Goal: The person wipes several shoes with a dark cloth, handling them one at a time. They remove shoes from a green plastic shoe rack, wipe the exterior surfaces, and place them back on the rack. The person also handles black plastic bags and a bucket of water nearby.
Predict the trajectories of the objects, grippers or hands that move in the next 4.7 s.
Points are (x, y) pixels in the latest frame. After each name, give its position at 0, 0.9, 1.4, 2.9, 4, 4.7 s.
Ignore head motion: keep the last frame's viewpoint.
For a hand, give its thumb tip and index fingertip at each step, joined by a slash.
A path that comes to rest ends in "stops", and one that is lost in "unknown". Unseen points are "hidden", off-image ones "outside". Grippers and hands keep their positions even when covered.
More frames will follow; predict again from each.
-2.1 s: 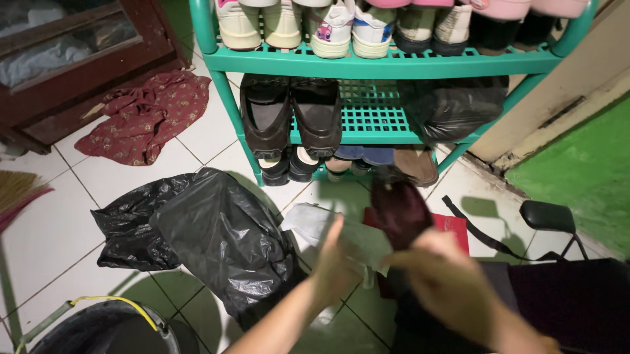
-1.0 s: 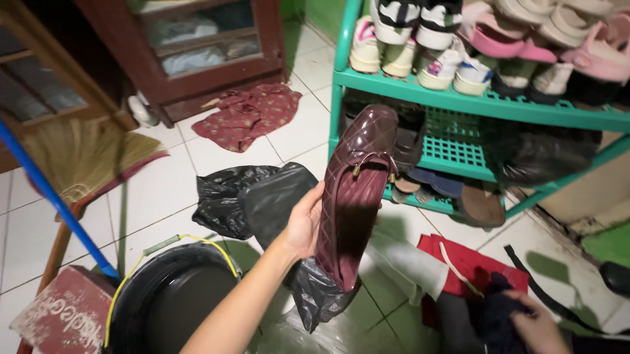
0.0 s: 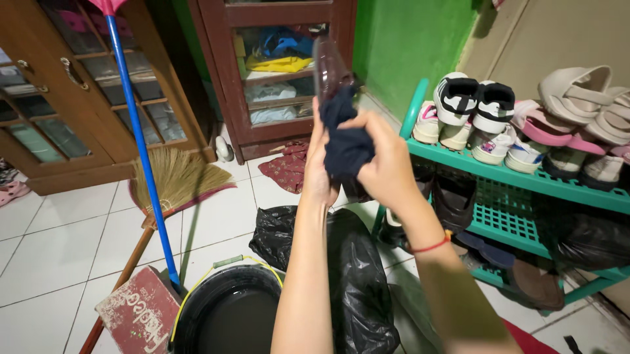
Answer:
maroon quilted flat shoe: (333, 93) (289, 127) (278, 151) (308, 128) (364, 148) (362, 169)
dark navy cloth: (346, 140) (383, 166) (352, 181) (328, 211) (444, 141) (430, 116)
left hand: (330, 133)/(317, 99) (273, 125)/(250, 109) (244, 137)/(266, 127) (294, 116)/(330, 98) (328, 127)/(344, 100) (368, 141)/(373, 100)
right hand: (337, 153)/(346, 128) (398, 190)/(383, 127) (371, 198)/(341, 165) (365, 252)/(306, 222) (436, 156)/(434, 104) (439, 154)/(416, 96)

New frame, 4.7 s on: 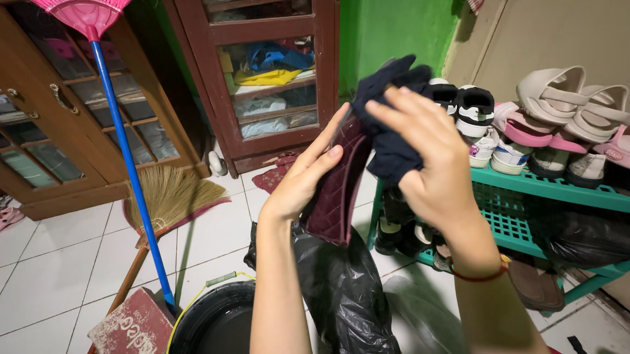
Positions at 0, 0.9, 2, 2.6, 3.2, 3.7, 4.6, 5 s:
maroon quilted flat shoe: (338, 177) (328, 99) (258, 136) (316, 140) (293, 149) (300, 148) (267, 154) (254, 141)
dark navy cloth: (394, 123) (343, 153) (373, 221) (363, 167) (401, 189) (366, 178) (346, 184) (321, 183)
left hand: (340, 150)/(344, 110) (298, 134)/(334, 116) (205, 139)/(250, 101) (272, 120)/(318, 118) (247, 124)/(306, 111) (250, 132)/(298, 112) (214, 175)/(244, 159) (218, 153)/(217, 147)
right hand: (406, 158)/(378, 106) (355, 207)/(315, 181) (417, 229)/(351, 208) (382, 186)/(347, 140) (417, 197)/(380, 164) (365, 172)/(348, 151) (369, 204)/(330, 178) (342, 208)/(304, 176)

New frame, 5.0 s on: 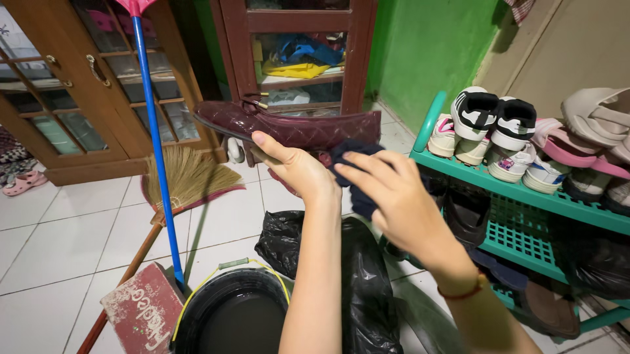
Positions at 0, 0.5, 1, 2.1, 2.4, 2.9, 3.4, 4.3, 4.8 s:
maroon quilted flat shoe: (290, 128) (287, 127) (293, 136) (318, 145) (312, 144) (381, 180) (396, 184) (388, 158) (377, 154)
dark navy cloth: (358, 179) (357, 185) (432, 167) (391, 197) (403, 229) (449, 117) (494, 123) (423, 143) (485, 173)
left hand: (256, 137)/(251, 131) (250, 136)/(248, 130) (236, 149)/(267, 116) (291, 132)/(306, 110) (268, 127)/(314, 107) (367, 143)/(394, 146) (366, 142)/(402, 143) (365, 136)/(396, 132) (335, 124)/(379, 112)
right hand: (377, 207)/(342, 170) (393, 209)/(347, 174) (452, 183)/(422, 141) (404, 212)/(375, 167) (402, 227)/(373, 200) (462, 157)/(427, 120) (488, 143)/(496, 96) (441, 183)/(416, 117) (467, 195)/(464, 142)

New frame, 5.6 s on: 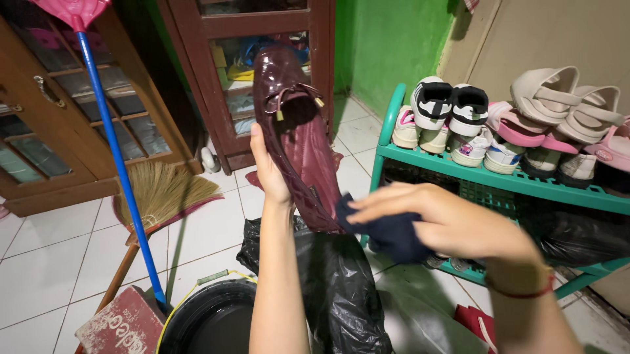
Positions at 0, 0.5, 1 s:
maroon quilted flat shoe: (297, 141) (318, 151) (291, 148)
dark navy cloth: (389, 231) (374, 184) (413, 226)
left hand: (253, 131)/(291, 111) (281, 129)/(317, 113) (234, 147)/(259, 135)
right hand: (403, 226)/(355, 220) (386, 183)/(358, 147) (406, 218)/(374, 173)

